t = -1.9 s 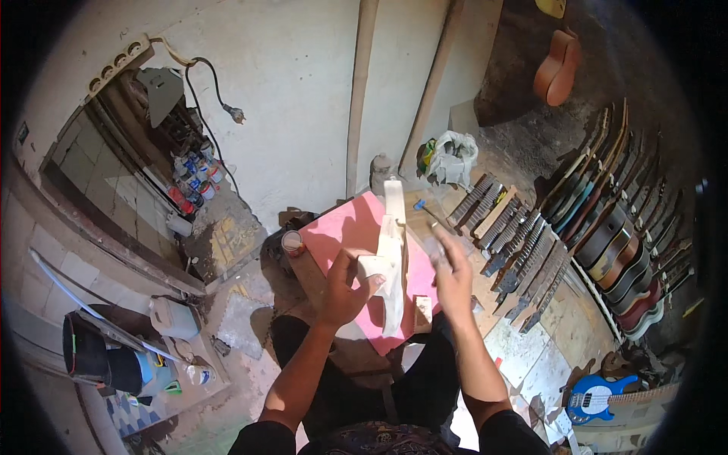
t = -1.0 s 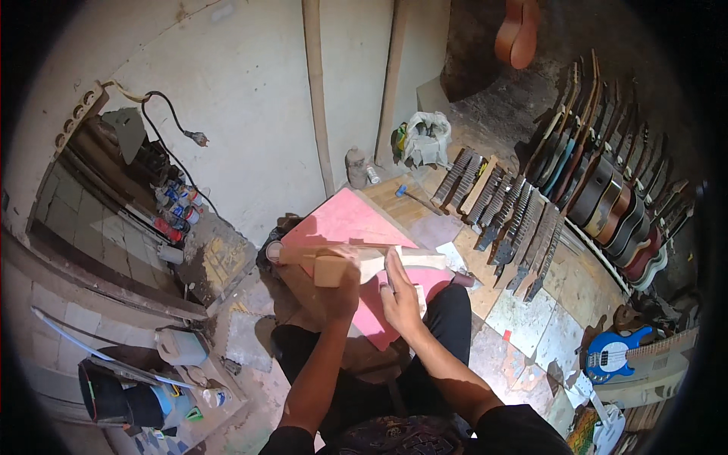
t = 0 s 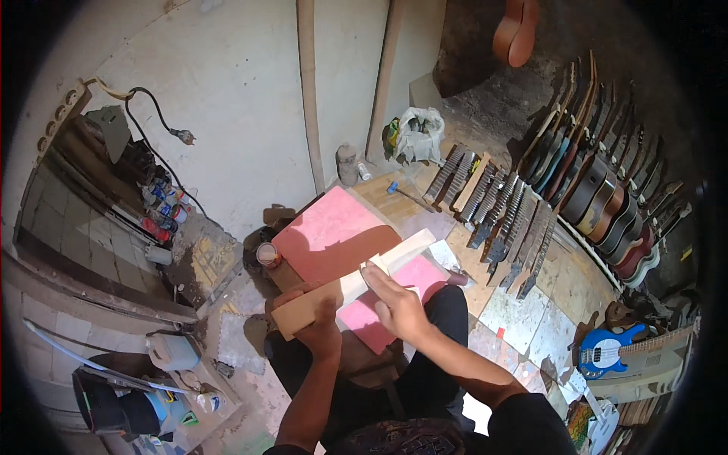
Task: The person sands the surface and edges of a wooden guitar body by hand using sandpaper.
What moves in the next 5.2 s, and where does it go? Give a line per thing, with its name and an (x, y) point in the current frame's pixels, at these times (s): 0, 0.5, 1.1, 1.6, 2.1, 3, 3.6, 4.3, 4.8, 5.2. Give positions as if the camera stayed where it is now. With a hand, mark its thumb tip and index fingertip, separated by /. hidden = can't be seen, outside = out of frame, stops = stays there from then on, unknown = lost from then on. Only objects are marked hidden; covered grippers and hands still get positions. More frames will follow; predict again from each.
unfinished wooden guitar body: (350, 287) (355, 279) (363, 278) (364, 282) (366, 285) (359, 287) (361, 285) (363, 286) (363, 288) (365, 293)
folded sandpaper: (373, 267) (413, 241) (411, 241) (422, 239) (382, 268) (380, 270) (382, 272) (426, 234) (387, 259) (365, 286)
left hand: (329, 296)/(299, 293) (351, 296)/(302, 286) (365, 295)/(322, 286) (363, 298)/(324, 292) (376, 305)/(330, 296) (363, 314)/(325, 294) (368, 309)/(323, 293) (360, 309)/(316, 294) (353, 322)/(305, 300) (357, 323)/(318, 303)
right hand: (394, 285)/(376, 259) (417, 270)/(406, 243) (415, 272)/(406, 245) (430, 264)/(420, 239) (400, 290)/(385, 263) (403, 289)/(384, 267) (405, 288)/(386, 266) (434, 249)/(424, 230) (401, 293)/(380, 263) (396, 317)/(362, 284)

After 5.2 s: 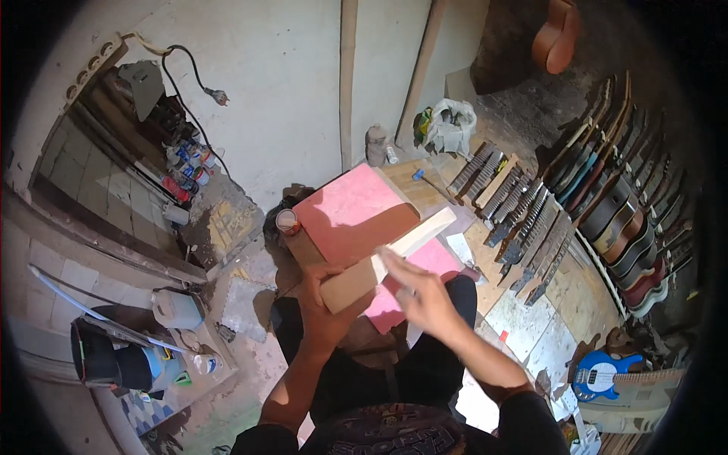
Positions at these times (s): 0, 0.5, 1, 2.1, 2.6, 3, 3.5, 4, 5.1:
unfinished wooden guitar body: (384, 263) (389, 267) (383, 269) (381, 271) (382, 271) (380, 272) (379, 273) (377, 271) (370, 271)
folded sandpaper: (384, 257) (389, 267) (379, 279) (408, 256) (407, 254) (439, 222) (412, 249) (421, 230) (443, 221)
left hand: (371, 292)/(336, 266) (381, 302)/(345, 278) (379, 313)/(342, 289) (380, 315)/(345, 291) (379, 316)/(343, 289) (373, 314)/(335, 290) (366, 318)/(326, 295) (353, 321)/(313, 300) (335, 322)/(295, 302)
right hand: (410, 293)/(382, 254) (411, 294)/(387, 264) (406, 311)/(374, 276) (428, 284)/(408, 251) (427, 279)/(410, 251) (447, 254)/(437, 225) (431, 265)/(419, 240) (428, 252)/(418, 231) (449, 238)/(441, 216)

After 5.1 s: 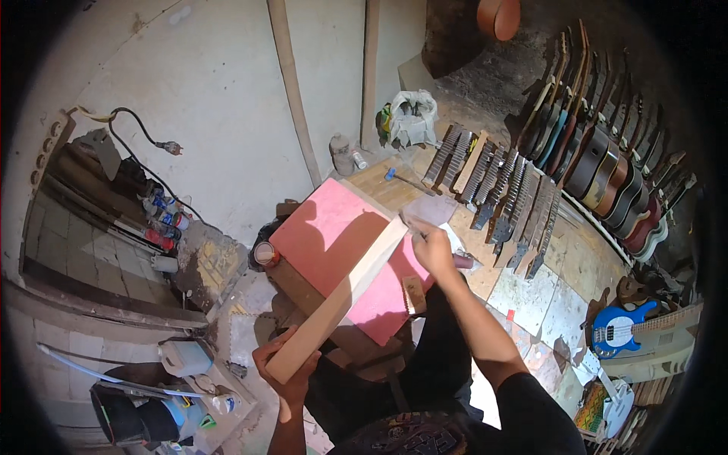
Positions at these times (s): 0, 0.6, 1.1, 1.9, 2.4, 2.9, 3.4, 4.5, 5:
unfinished wooden guitar body: (342, 298) (341, 301) (338, 298) (346, 295) (320, 275) (321, 271) (330, 270) (329, 272) (341, 274)
folded sandpaper: (409, 225) (405, 226) (360, 272) (421, 244) (410, 244) (415, 259) (420, 251) (401, 233) (399, 268)
left hand: (320, 355)/(277, 345) (322, 359)/(279, 347) (319, 351)/(277, 341) (324, 348)/(281, 336) (272, 290)/(255, 266) (259, 247)/(222, 251) (271, 246)/(237, 244) (303, 282)/(269, 269) (338, 302)/(306, 281)
right hand: (420, 242)/(406, 221) (421, 254)/(404, 233) (389, 287)/(362, 270) (422, 252)/(414, 253) (397, 259)/(406, 231) (399, 271)/(413, 248) (406, 263)/(419, 241) (399, 244)/(400, 227) (401, 286)/(392, 259)

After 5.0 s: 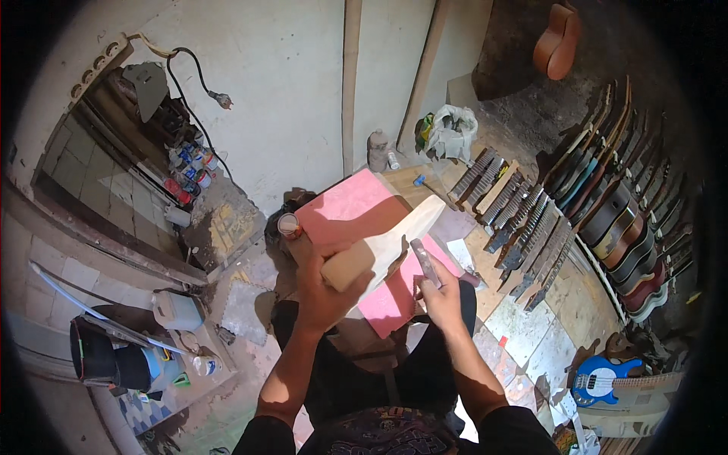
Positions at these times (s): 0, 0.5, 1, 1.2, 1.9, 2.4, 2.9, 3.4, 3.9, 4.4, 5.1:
unfinished wooden guitar body: (379, 250) (395, 292) (388, 293) (389, 292) (387, 294) (389, 292) (388, 292) (389, 286) (389, 282) (384, 277) (376, 269)
folded sandpaper: (424, 262) (390, 332) (382, 348) (392, 315) (411, 272) (455, 237) (413, 267) (448, 235) (432, 244) (410, 254) (454, 225)
left hand: (369, 276)/(344, 248) (412, 356)/(367, 323) (395, 335)/(353, 301) (382, 330)/(366, 309) (392, 352)/(369, 332) (391, 352)/(367, 333) (385, 349)/(363, 329) (380, 338)/(354, 317) (374, 332)/(348, 309) (369, 330)/(343, 306) (338, 302)/(316, 271)
right hand: (422, 279)/(420, 252) (422, 352)/(394, 337) (419, 357)/(387, 348) (428, 343)/(393, 320) (432, 298)/(410, 277) (460, 269)/(448, 247) (434, 296)/(412, 272) (452, 267)/(441, 240) (443, 263)/(433, 241) (424, 277)/(408, 253) (452, 236)/(450, 219)

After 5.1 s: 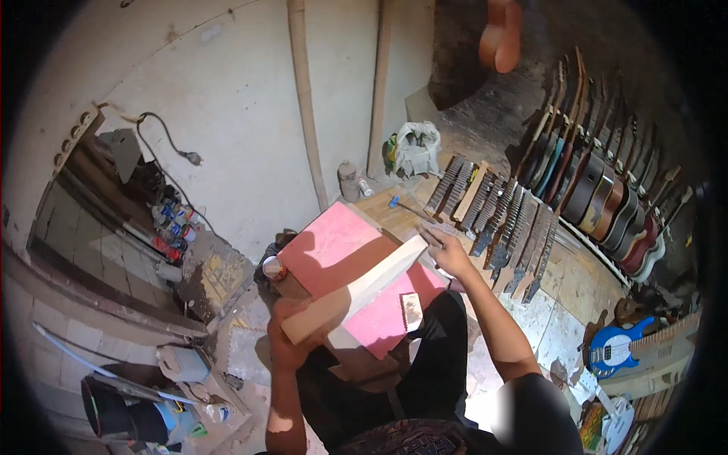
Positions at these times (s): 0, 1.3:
unfinished wooden guitar body: (355, 293) (361, 269)
folded sandpaper: (430, 238) (445, 256)
left hand: (325, 329)/(300, 304) (305, 256)/(291, 253)
right hand: (429, 249)/(426, 234) (436, 267)/(439, 245)

